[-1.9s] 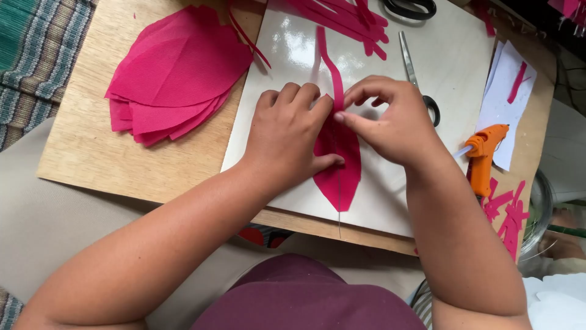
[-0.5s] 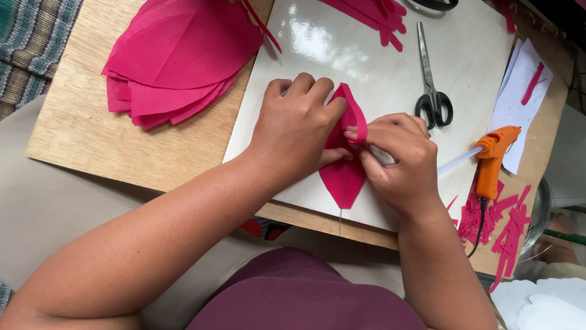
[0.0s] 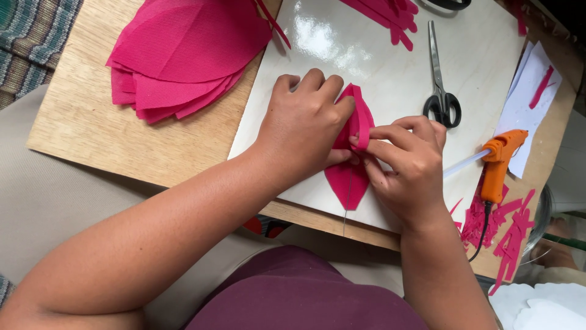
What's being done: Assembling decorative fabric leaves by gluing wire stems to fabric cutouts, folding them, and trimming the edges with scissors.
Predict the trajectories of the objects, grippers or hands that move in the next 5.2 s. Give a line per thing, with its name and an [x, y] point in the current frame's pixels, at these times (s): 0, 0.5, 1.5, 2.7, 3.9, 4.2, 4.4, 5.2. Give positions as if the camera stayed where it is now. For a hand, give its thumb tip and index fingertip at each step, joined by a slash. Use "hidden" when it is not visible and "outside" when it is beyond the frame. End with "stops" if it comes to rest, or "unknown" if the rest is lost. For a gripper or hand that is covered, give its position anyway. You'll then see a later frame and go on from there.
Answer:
narrow pink fabric strip: [363, 126] [365, 130] [362, 138] [347, 151] stops
left hand: [351, 153]/[331, 117] [352, 156]/[332, 116] [380, 169]/[331, 116] [350, 166]/[346, 104] [349, 158]/[341, 107] [349, 154]/[345, 107] [348, 166]/[346, 102] [340, 161]/[346, 102]
right hand: [366, 143]/[358, 147] [369, 146]/[363, 151] [371, 160]/[355, 157] [389, 153]/[364, 118] [373, 164]/[347, 145] [373, 172]/[345, 150] [369, 165]/[346, 142] [377, 152]/[351, 116]

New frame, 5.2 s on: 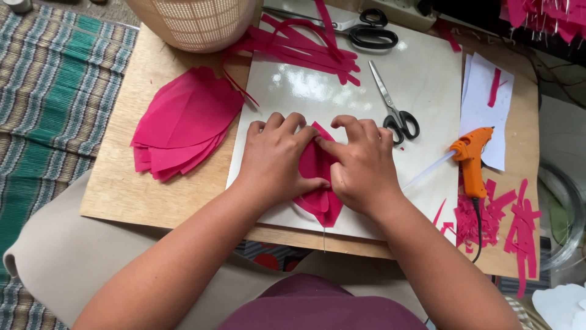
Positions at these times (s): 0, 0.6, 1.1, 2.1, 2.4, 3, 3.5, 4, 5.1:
pink fabric leaf with wire stem: [319, 172] [322, 174] [323, 175] [326, 181] [326, 182] [327, 179] [330, 179] [334, 178] [335, 176]
narrow pink fabric strip: [322, 174] [325, 176] [326, 187] [323, 151] [327, 143] [332, 137] [321, 120] stops
orange hot glue gun: [471, 154] [471, 154] [471, 154] [471, 154] [471, 154] [471, 154] [471, 154] [472, 151] [533, 149]
left hand: [319, 184]/[312, 136] [321, 186]/[314, 138] [326, 172]/[316, 136] [307, 166]/[305, 135] [311, 165]/[322, 156] [311, 166]/[322, 166] [323, 165]/[327, 164] stops
right hand: [348, 170]/[321, 146] [358, 176]/[330, 148] [333, 214]/[333, 209] [325, 137]/[321, 134] [329, 133]/[322, 131] [328, 132]/[328, 126] [445, 123]/[467, 104] [465, 174]/[484, 172] [515, 164]/[530, 152]

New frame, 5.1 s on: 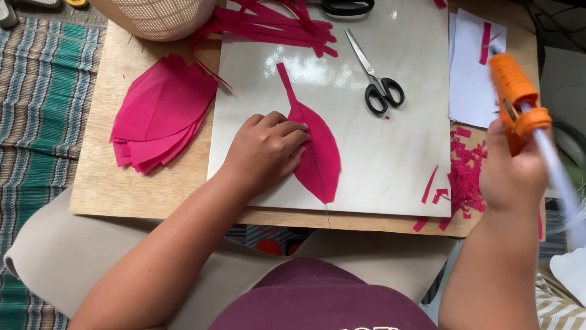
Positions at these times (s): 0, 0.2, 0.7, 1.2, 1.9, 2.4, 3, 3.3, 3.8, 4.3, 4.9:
orange hot glue gun: [517, 99] [438, 139] [365, 159] [358, 159] [361, 159] [360, 161] [362, 165] [359, 167] [365, 167] [362, 174] [369, 174]
right hand: [500, 118]/[517, 104] [435, 153]/[420, 142] [372, 172]/[379, 190] [364, 175]/[372, 182] [365, 172]/[374, 178] [364, 176]/[375, 179] [368, 179]/[376, 181] [365, 181]/[373, 181] [373, 185]/[380, 185] [370, 193]/[378, 191] [378, 194]/[386, 192]

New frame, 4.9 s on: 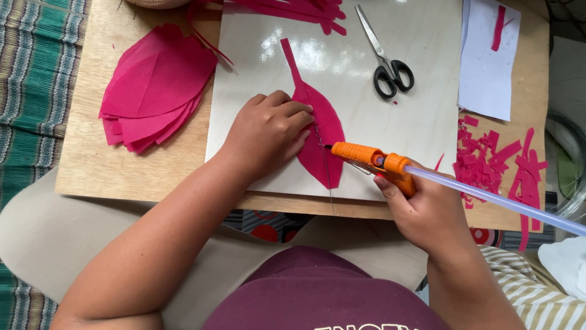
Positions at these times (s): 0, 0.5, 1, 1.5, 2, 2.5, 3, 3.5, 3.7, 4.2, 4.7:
narrow pink fabric strip: [296, 72] [296, 73] [296, 73] [296, 73] [296, 73] [294, 73] [295, 72] [295, 73] [293, 76] [302, 91] [323, 107]
orange hot glue gun: [376, 161] [372, 170] [379, 169] [381, 172] [377, 176] [374, 187] [472, 100] [466, 95] stops
left hand: [306, 129]/[307, 121] [306, 129]/[307, 122] [306, 128]/[308, 122] [304, 128]/[307, 122] [304, 128]/[308, 123] [306, 128]/[310, 121] [305, 126]/[309, 120] [301, 124]/[293, 121] [302, 123]/[297, 119] [299, 129]/[308, 107] [297, 124]/[301, 120]
right hand: [384, 183]/[392, 181] [376, 188]/[387, 188] [381, 187]/[393, 190] [382, 194]/[395, 194] [376, 193]/[391, 195] [387, 203]/[392, 169] [471, 132]/[510, 103] [467, 114]/[530, 78] [429, 111]/[434, 93] [321, 117]/[320, 110] [326, 133]/[328, 127]

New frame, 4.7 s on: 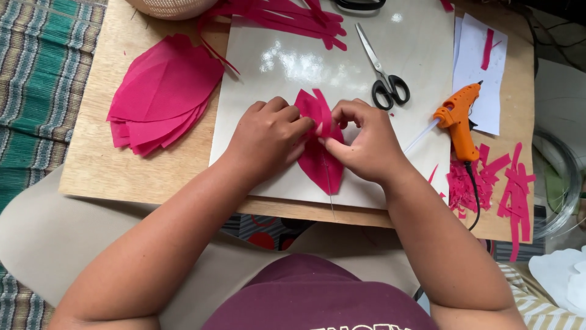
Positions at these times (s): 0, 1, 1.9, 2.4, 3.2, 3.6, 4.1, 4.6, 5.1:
narrow pink fabric strip: [326, 117] [330, 163] [327, 160] [327, 162] [328, 167] stops
left hand: [300, 133]/[304, 129] [312, 164]/[310, 127] [314, 146]/[310, 125] [315, 150]/[311, 125] [314, 149]/[310, 124] [321, 150]/[306, 132] [313, 148]/[311, 126] [315, 150]/[311, 127] [316, 151]/[311, 128]
right hand: [329, 142]/[330, 136] [335, 172]/[331, 174] [334, 175]/[333, 176] [333, 176]/[333, 180] [349, 199]/[346, 195] [381, 196]/[397, 208] [377, 180]/[364, 180] [340, 187]/[330, 169] [369, 182]/[352, 151]

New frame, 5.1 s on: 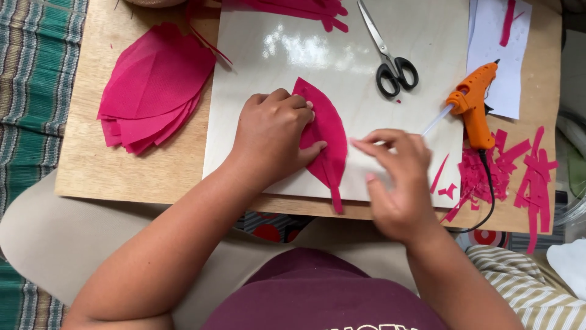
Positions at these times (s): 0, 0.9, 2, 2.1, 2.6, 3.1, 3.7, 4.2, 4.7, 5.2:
narrow pink fabric strip: [327, 161] [329, 166] [333, 171] [333, 170] [332, 148] [329, 149] [331, 149] [326, 138] [325, 135] [329, 125]
left hand: [316, 144]/[310, 120] [320, 145]/[309, 123] [324, 177]/[313, 120] [323, 179]/[312, 119] [322, 158]/[314, 122] [326, 157]/[315, 115] [327, 154]/[329, 133] [323, 170]/[322, 156] [325, 181]/[325, 151] [325, 183]/[326, 143]
right hand: [372, 177]/[353, 144] [361, 216]/[343, 198] [353, 197]/[351, 198] [353, 190]/[353, 191] [341, 139]/[341, 125] [331, 192]/[336, 166] [336, 190]/[342, 169] [340, 191]/[341, 170] stops

